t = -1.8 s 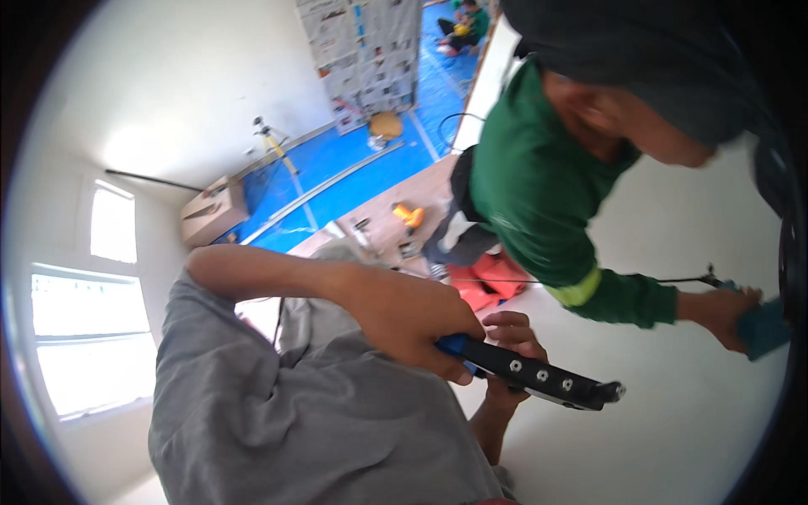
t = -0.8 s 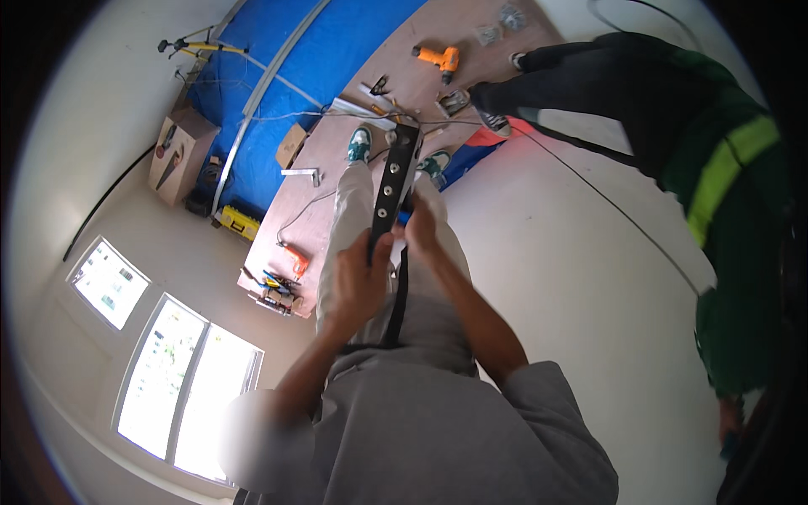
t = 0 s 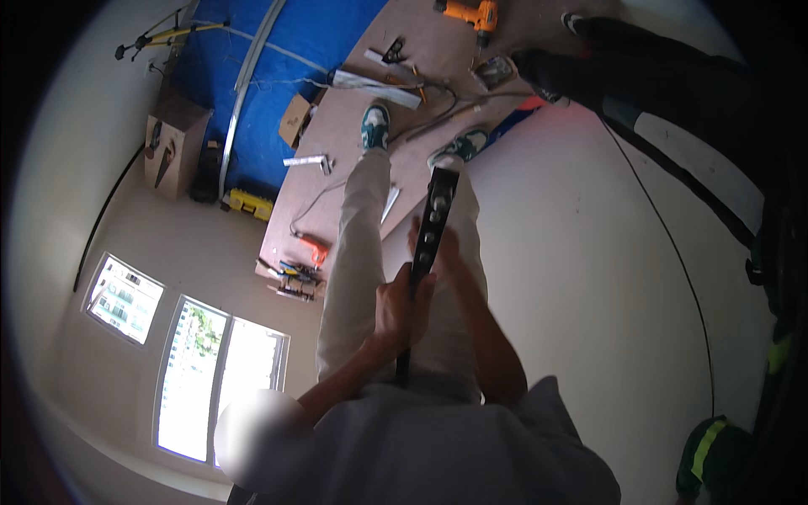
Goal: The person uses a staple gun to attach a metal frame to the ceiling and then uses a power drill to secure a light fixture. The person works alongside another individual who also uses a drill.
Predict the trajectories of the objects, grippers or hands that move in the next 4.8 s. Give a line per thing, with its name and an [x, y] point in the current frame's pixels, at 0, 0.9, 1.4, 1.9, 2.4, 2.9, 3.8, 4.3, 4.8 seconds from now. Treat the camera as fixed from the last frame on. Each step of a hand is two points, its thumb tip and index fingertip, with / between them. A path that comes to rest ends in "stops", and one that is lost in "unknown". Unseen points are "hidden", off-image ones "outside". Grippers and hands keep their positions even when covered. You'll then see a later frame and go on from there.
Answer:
black rivet gun with blue handles: [432, 227] [399, 189] [402, 190] [407, 192] [385, 199] [331, 394] [431, 479] outside outside
small silver rivet: hidden hidden hidden hidden [482, 108] [499, 181] outside hidden hidden
left hand: [431, 269]/[418, 268] [424, 213]/[410, 225] [425, 218]/[414, 228] [427, 221]/[417, 227] [400, 253]/[389, 259] [377, 430]/[367, 416] [394, 486]/[385, 463] [405, 502]/[403, 480] outside/[368, 495]
right hand: [425, 227]/[411, 234] [487, 66]/[490, 69] [483, 69]/[487, 66] [484, 68]/[488, 69] [496, 104]/[505, 101] [470, 211]/[465, 205] outside outside outside

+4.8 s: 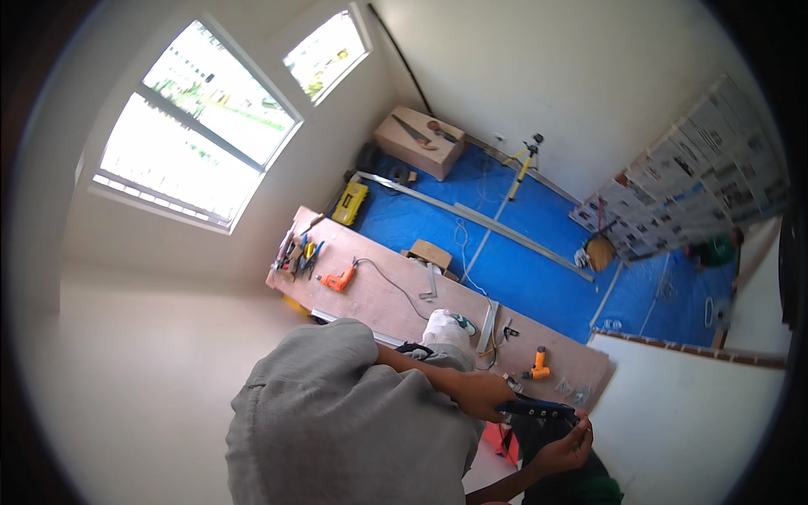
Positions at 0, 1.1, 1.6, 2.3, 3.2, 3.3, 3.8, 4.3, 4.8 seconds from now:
black rivet gun with blue handles: [540, 409] [514, 406] [525, 411] [524, 389] [495, 464] [491, 479] outside outside outside
left hand: [499, 422]/[501, 407] [478, 428]/[479, 409] [484, 433]/[484, 415] [491, 404]/[489, 384] [485, 447]/[496, 431] [482, 462]/[493, 447] outside outside outside
right hand: [587, 424]/[583, 416] [570, 394]/[571, 393] [578, 405]/[578, 404] [567, 405]/[576, 400] [460, 467]/[464, 466] [460, 475]/[476, 461] outside outside outside/[389, 503]

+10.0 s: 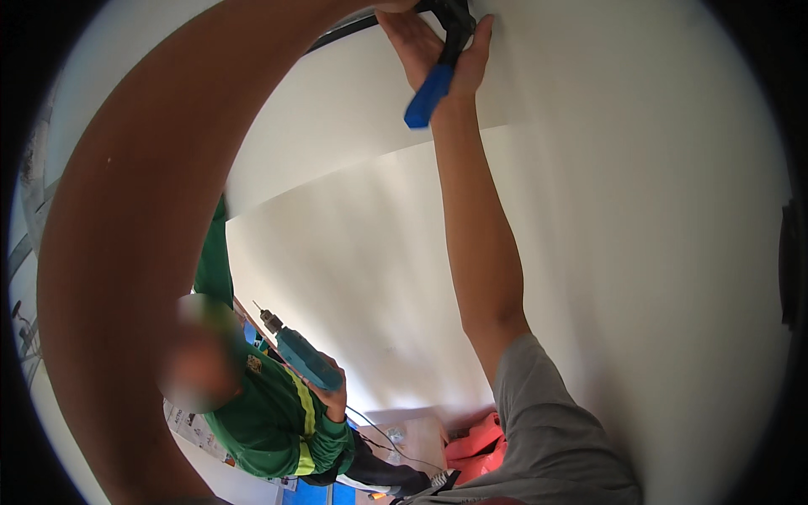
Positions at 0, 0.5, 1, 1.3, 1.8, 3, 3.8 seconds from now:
black rivet gun with blue handles: [449, 15] [446, 20] [442, 25] [423, 45] hidden outside outside
left hand: [393, 1]/outside [397, 33]/[386, 11] [385, 15]/outside [400, 18]/outside [399, 43]/[365, 19] outside outside
right hand: [483, 16]/[419, 1] outside [473, 17]/[409, 4] [469, 9]/outside [466, 5]/outside outside/[360, 500] outside

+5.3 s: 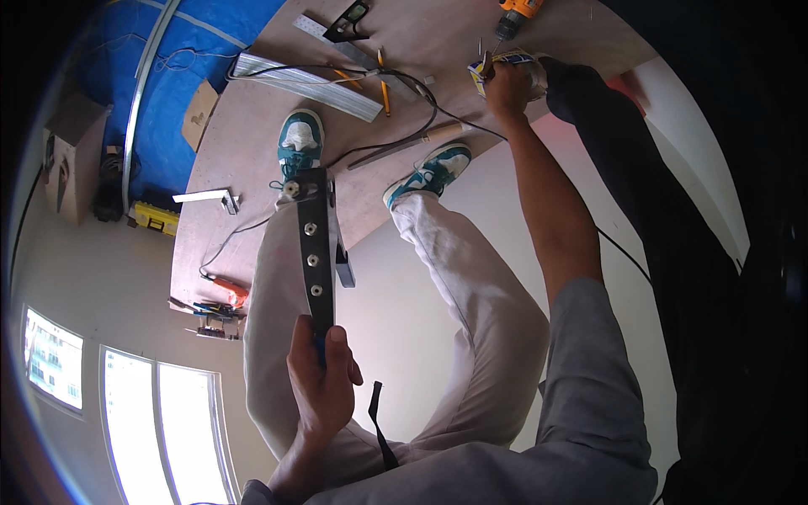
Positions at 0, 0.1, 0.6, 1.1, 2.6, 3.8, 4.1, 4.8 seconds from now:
black rivet gun with blue handles: [316, 250] [314, 246] [336, 243] [325, 240] hidden hidden hidden hidden
small silver rivet: hidden hidden hidden [513, 81] outside stops
right hand: [488, 73]/[490, 69] [489, 72]/[490, 70] [499, 73]/[499, 71] [519, 79]/[513, 79] unknown

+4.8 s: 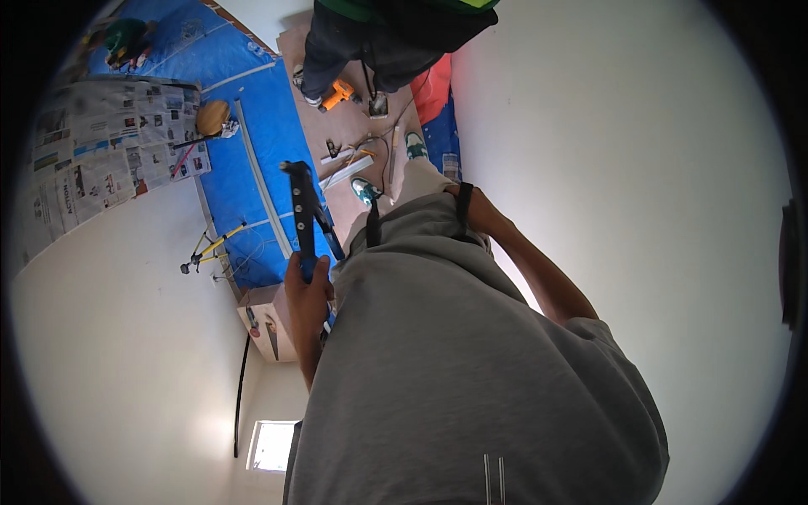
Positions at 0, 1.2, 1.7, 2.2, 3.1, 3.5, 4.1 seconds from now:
black rivet gun with blue handles: [303, 212] [467, 127] [492, 107] [536, 10] outside hidden hidden
small silver rivet: [501, 480] hidden [530, 69] outside hidden hidden hidden
left hand: [323, 257]/[317, 260] [455, 185]/[434, 176] [476, 166]/[453, 152] [533, 46]/[508, 43] outside unknown
right hand: [453, 200]/[444, 195] [650, 206]/[659, 188] [552, 69]/[554, 50] outside unknown

